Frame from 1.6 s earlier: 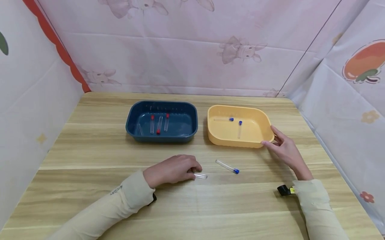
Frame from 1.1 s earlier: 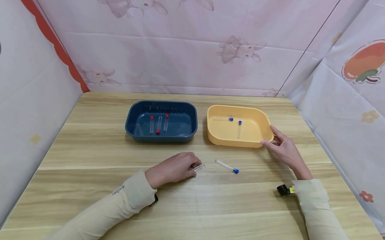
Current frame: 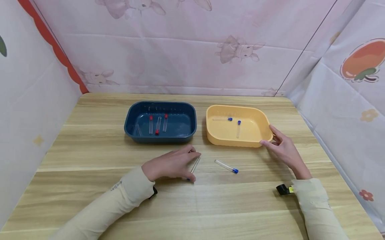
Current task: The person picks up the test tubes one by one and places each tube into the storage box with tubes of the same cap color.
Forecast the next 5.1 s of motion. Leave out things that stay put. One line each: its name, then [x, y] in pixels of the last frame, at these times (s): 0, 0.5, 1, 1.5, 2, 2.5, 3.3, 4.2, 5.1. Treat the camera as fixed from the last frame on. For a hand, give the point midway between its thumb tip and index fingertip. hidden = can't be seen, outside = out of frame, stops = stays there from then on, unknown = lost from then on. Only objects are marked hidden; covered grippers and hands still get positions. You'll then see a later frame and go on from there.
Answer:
clear test tube with blue cap: [194, 167] [195, 168] [195, 168] [200, 165] [215, 154] [225, 133] [233, 120] [234, 123] [234, 126]
left hand: [197, 166] [195, 168] [196, 169] [201, 166] [215, 155] [225, 135] [233, 121] [233, 125] [233, 126]

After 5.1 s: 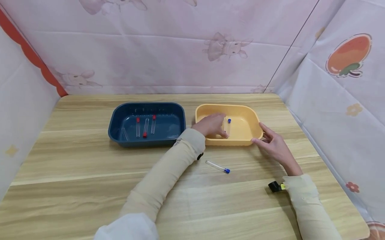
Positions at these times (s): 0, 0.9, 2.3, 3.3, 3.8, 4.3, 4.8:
left hand: [224, 126] [225, 126] [228, 129] [216, 157] [214, 161] [215, 164] [213, 168]

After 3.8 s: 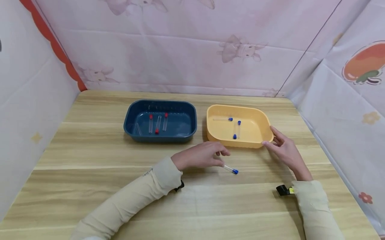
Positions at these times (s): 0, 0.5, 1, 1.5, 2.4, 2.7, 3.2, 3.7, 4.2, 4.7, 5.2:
clear test tube with blue cap: [227, 167] [227, 167] [225, 168] [226, 171] [234, 177] [233, 175] [232, 174] [241, 168] [242, 142] [240, 127] [234, 122]
left hand: [224, 161] [224, 164] [222, 168] [223, 173] [233, 175] [233, 177] [232, 176] [241, 170] [242, 144] [240, 129] [235, 123]

